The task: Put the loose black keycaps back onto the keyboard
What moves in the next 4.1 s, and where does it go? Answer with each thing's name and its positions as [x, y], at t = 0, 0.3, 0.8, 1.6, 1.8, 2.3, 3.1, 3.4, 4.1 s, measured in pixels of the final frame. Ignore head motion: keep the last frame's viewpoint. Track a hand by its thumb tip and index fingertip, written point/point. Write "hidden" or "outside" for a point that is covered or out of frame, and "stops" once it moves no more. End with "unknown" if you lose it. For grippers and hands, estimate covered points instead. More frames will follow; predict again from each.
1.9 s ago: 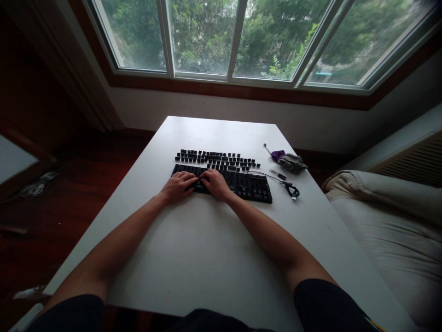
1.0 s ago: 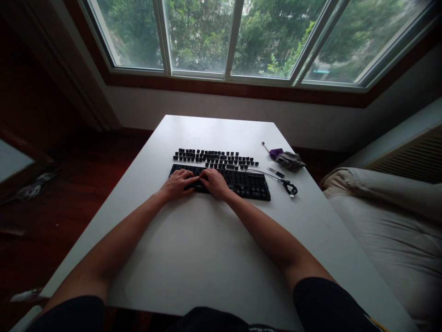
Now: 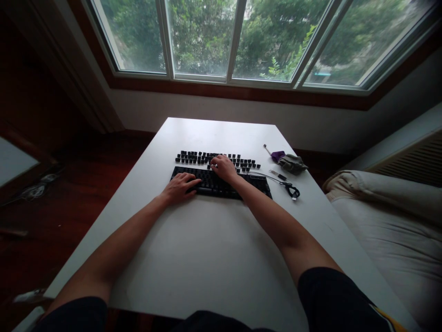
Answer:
small black keycap: [209, 167] [208, 167] [209, 167] [205, 180] [205, 181] [206, 178] [205, 181] stops
right hand: [212, 166]/[211, 165] [208, 168]/[208, 166] [208, 167]/[208, 167] [206, 181]/[205, 179] [206, 183]/[204, 180] [207, 177]/[205, 177] [206, 180]/[205, 180] stops

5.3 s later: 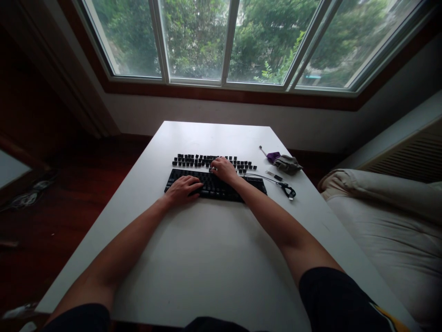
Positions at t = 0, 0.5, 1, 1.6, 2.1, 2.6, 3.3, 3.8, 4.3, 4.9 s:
small black keycap: [211, 170] [211, 170] [209, 167] [208, 181] [206, 183] [205, 184] [207, 185] [207, 185] hidden hidden
right hand: [212, 171]/[212, 169] [212, 170]/[211, 169] [210, 168]/[210, 167] [209, 182]/[208, 182] [207, 184]/[208, 184] [207, 186]/[207, 184] [209, 186]/[208, 184] [209, 186]/[208, 186] [217, 170]/[216, 170] [215, 169]/[215, 167]

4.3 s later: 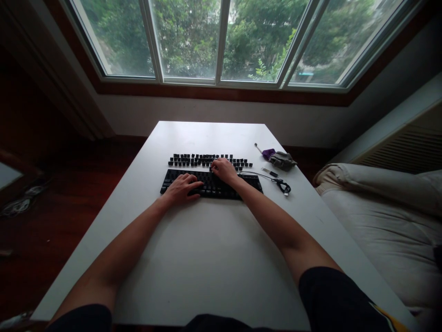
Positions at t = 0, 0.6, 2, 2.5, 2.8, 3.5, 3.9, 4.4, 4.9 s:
small black keycap: [211, 169] [210, 166] [206, 178] [207, 181] [207, 181] [207, 182] hidden hidden hidden
right hand: [213, 169]/[212, 168] [212, 168]/[211, 166] [208, 182]/[207, 181] [208, 184]/[207, 181] [209, 184]/[208, 181] [210, 183]/[208, 182] [217, 168]/[216, 168] [217, 170]/[216, 167] [214, 177]/[212, 176]

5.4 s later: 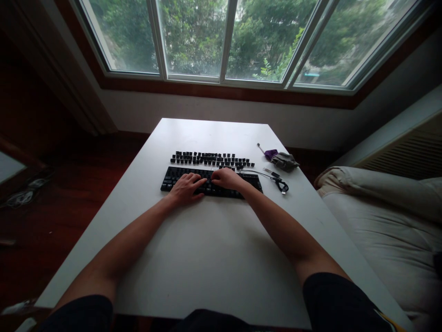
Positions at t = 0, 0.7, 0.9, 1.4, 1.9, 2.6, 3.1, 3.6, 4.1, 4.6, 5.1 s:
small black keycap: [221, 168] [221, 168] [221, 168] [221, 167] [220, 167] [218, 167] [216, 180] [215, 182] [216, 182] hidden hidden
left hand: [203, 194]/[207, 180] [204, 196]/[213, 182] [206, 196]/[214, 182] [206, 194]/[214, 183] [206, 195]/[212, 181] [206, 195]/[212, 180] [206, 195]/[211, 180] [206, 195]/[212, 180] [206, 195]/[216, 181] [211, 196]/[220, 182] [212, 196]/[219, 184]
right hand: [214, 181]/[213, 181] [216, 182]/[214, 179] [224, 171]/[222, 171] [223, 168]/[222, 166] [222, 168]/[222, 166] [219, 170]/[218, 168] [218, 182]/[217, 181] [217, 184]/[217, 183] [219, 183]/[219, 180] [233, 174]/[231, 174] [233, 167]/[232, 167]

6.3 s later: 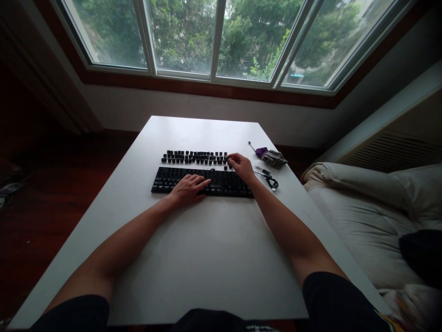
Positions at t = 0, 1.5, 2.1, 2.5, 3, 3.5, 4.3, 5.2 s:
wide black keycap: [227, 160] [217, 182] [219, 181] [217, 183] hidden hidden hidden hidden
small black keycap: [226, 168] [226, 168] [226, 168] [226, 168] [226, 168] [227, 165] [236, 175] [239, 182]
right hand: [229, 160]/[228, 157] [219, 183]/[218, 184] [220, 183]/[220, 182] [221, 183]/[220, 184] [228, 168]/[227, 165] [228, 167]/[225, 165] [237, 178]/[235, 174] [239, 184]/[239, 183]

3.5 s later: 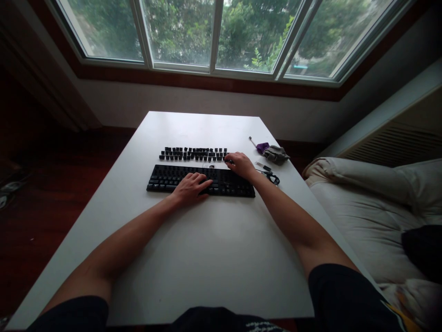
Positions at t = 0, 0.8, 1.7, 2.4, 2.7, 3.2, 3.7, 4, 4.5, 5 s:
small black keycap: [226, 161] [235, 173] [238, 179] [238, 179] [239, 180] hidden hidden hidden hidden hidden
small black keycap: hidden [230, 163] [230, 163] [230, 163] [230, 163] [230, 163] [230, 163] [230, 163] [229, 160] [242, 172]
right hand: [227, 164]/[224, 161] [236, 175]/[235, 171] [239, 181]/[239, 181] [240, 179]/[238, 178] [246, 183]/[239, 180] [243, 188]/[236, 184] [242, 184]/[235, 182] [238, 165]/[235, 165] [231, 164]/[230, 162] [245, 176]/[242, 174]

